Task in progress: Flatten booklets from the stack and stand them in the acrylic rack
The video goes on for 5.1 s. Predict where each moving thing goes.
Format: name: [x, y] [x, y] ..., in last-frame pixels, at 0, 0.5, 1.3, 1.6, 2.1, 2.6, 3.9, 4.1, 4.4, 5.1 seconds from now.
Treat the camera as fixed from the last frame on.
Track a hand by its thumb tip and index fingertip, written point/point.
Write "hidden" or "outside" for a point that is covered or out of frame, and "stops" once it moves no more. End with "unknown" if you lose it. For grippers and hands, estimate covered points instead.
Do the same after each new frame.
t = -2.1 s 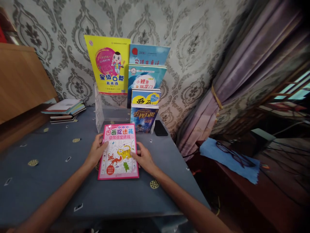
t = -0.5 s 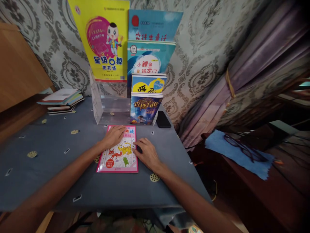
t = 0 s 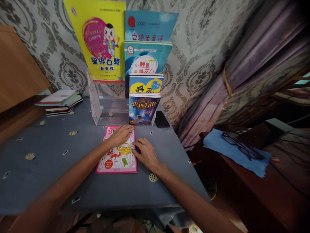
pink picture-puzzle booklet: [118, 150] [119, 149] [118, 148] [117, 149] [117, 149] [117, 148] [101, 151] stops
left hand: [130, 133]/[135, 130] [111, 132]/[115, 128] [111, 132]/[115, 129] [111, 132]/[115, 129] [111, 132]/[115, 128] [111, 132]/[115, 128] [124, 150]/[120, 146] [124, 147]/[120, 147] stops
right hand: [132, 149]/[130, 145] [131, 146]/[130, 143] [131, 148]/[127, 142] [134, 169]/[127, 164] [103, 198]/[100, 180] [117, 181]/[115, 177] [139, 129]/[136, 128] [139, 130]/[136, 129] [138, 130]/[135, 129] [133, 137]/[129, 133]

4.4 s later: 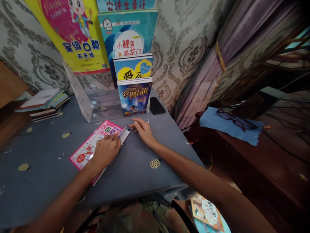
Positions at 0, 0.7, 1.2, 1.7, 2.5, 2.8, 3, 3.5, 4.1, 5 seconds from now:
pink picture-puzzle booklet: [98, 149] [98, 150] [105, 149] [109, 142] [108, 141] [107, 140] [107, 141] [107, 141] [107, 142] [110, 142]
left hand: [119, 140]/[118, 141] [121, 141]/[118, 141] [101, 135]/[99, 136] [101, 134]/[99, 134] [121, 164]/[125, 153] [121, 162]/[124, 154] [120, 160]/[124, 154] [119, 161]/[124, 154] [106, 140]/[108, 131] [105, 131]/[104, 123]
right hand: [134, 121]/[130, 121] [129, 129]/[124, 126] [124, 133]/[120, 130] [121, 126]/[118, 122] [121, 127]/[118, 122] [123, 132]/[118, 129] [124, 138]/[118, 136] [126, 154]/[120, 153] [124, 158]/[121, 158] [116, 134]/[118, 124]

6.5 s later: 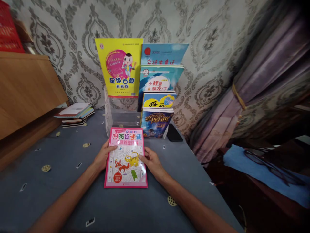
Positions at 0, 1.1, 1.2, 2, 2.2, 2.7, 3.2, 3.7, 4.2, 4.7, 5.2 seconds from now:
left hand: [119, 146]/[118, 138] [120, 150]/[124, 143] [120, 150]/[123, 143] [120, 153]/[122, 144] [119, 155]/[123, 146] [120, 156]/[123, 143] [118, 156]/[123, 146] [117, 152]/[121, 149] [117, 152]/[121, 148] stops
right hand: [138, 155]/[136, 150] [139, 155]/[136, 150] [139, 155]/[136, 150] [141, 152]/[137, 148] [141, 151]/[138, 148] [140, 153]/[137, 148] [141, 152]/[136, 149] [138, 155]/[136, 151] [138, 154]/[136, 151] [139, 146]/[136, 147] [136, 132]/[134, 136]

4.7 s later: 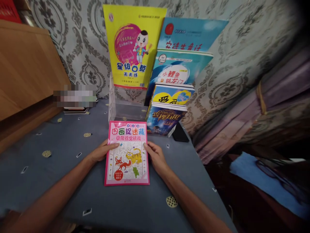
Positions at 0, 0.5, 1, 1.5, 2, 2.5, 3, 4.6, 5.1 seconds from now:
pink picture-puzzle booklet: [127, 153] [126, 153] [129, 150] [123, 143] [123, 143] [127, 127] [126, 123] [123, 100] [125, 70]
left hand: [120, 145]/[124, 142] [119, 145]/[123, 140] [121, 153]/[125, 145] [116, 145]/[119, 138] [114, 146]/[118, 140] [116, 132]/[117, 125] [116, 131]/[114, 122] [110, 107]/[108, 110] [111, 84]/[111, 77]
right hand: [144, 144]/[140, 144] [142, 128]/[138, 132] [148, 126]/[141, 129] [135, 147]/[131, 144] [135, 146]/[132, 144] [139, 134]/[136, 132] [139, 133]/[137, 130] [140, 108]/[137, 106] [144, 72]/[142, 67]

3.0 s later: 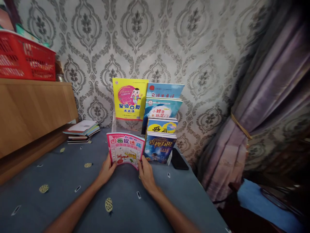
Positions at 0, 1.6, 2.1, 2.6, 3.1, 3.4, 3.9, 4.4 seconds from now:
pink picture-puzzle booklet: [126, 151] [123, 130] [126, 109] [126, 113] [127, 116] stops
left hand: [117, 160]/[115, 150] [112, 136]/[110, 139] [114, 118]/[115, 113] unknown
right hand: [138, 162]/[136, 158] [138, 137]/[135, 135] [139, 112]/[138, 109] [139, 115]/[138, 114] [139, 117]/[139, 106] [137, 127]/[133, 118] [135, 127]/[132, 117] [135, 125]/[133, 117]

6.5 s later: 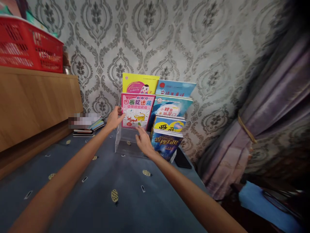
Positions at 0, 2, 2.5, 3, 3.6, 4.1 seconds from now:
thin white booklet: [87, 120] hidden [90, 120] [89, 121] [88, 123] [93, 138]
right hand: [136, 135]/[134, 127] [131, 169]/[125, 167] stops

